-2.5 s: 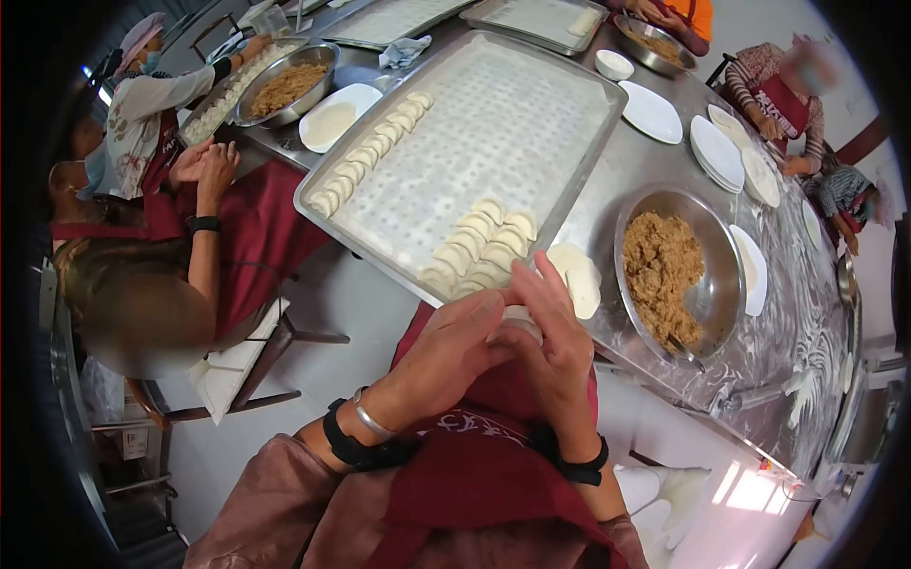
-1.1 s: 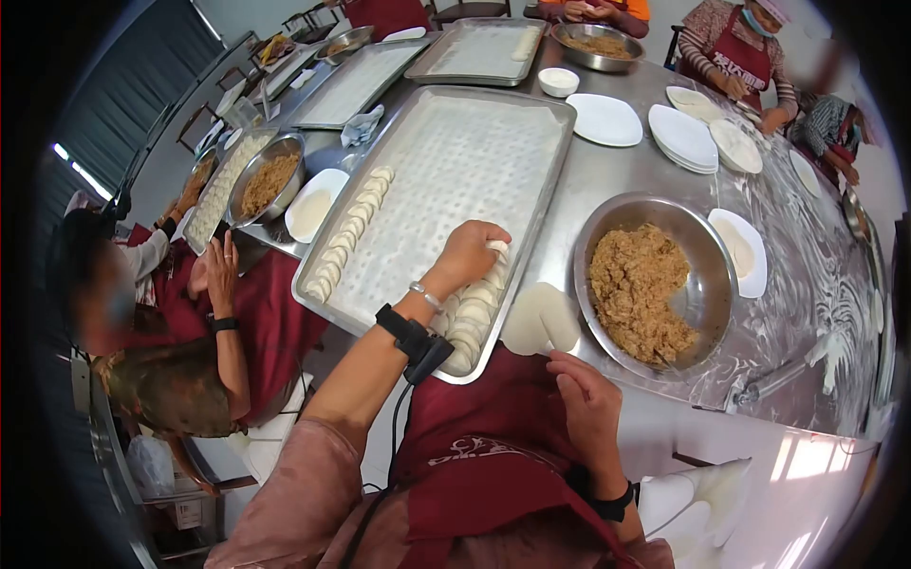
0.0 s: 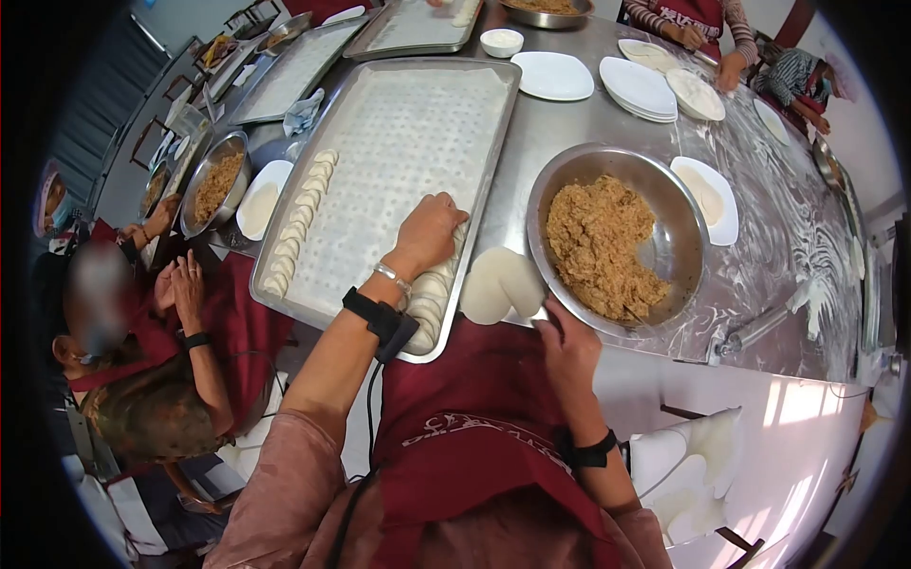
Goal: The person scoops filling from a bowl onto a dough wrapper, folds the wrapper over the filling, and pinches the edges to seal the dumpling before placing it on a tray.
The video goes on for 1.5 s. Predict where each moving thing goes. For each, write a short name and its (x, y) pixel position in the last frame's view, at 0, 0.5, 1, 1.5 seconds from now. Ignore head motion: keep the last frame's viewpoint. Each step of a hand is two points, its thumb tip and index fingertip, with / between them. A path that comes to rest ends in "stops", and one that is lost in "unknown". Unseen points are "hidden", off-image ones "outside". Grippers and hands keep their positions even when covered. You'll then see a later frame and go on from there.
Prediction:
round dough wrapper: (492, 290) (491, 293) (493, 320) (515, 337)
left hand: (447, 228)/(466, 218) (467, 298)/(482, 288) (478, 303)/(510, 305) (512, 355)/(534, 328)
right hand: (541, 323)/(550, 303) (516, 307)/(522, 296) (535, 355)/(535, 340) (647, 340)/(657, 324)

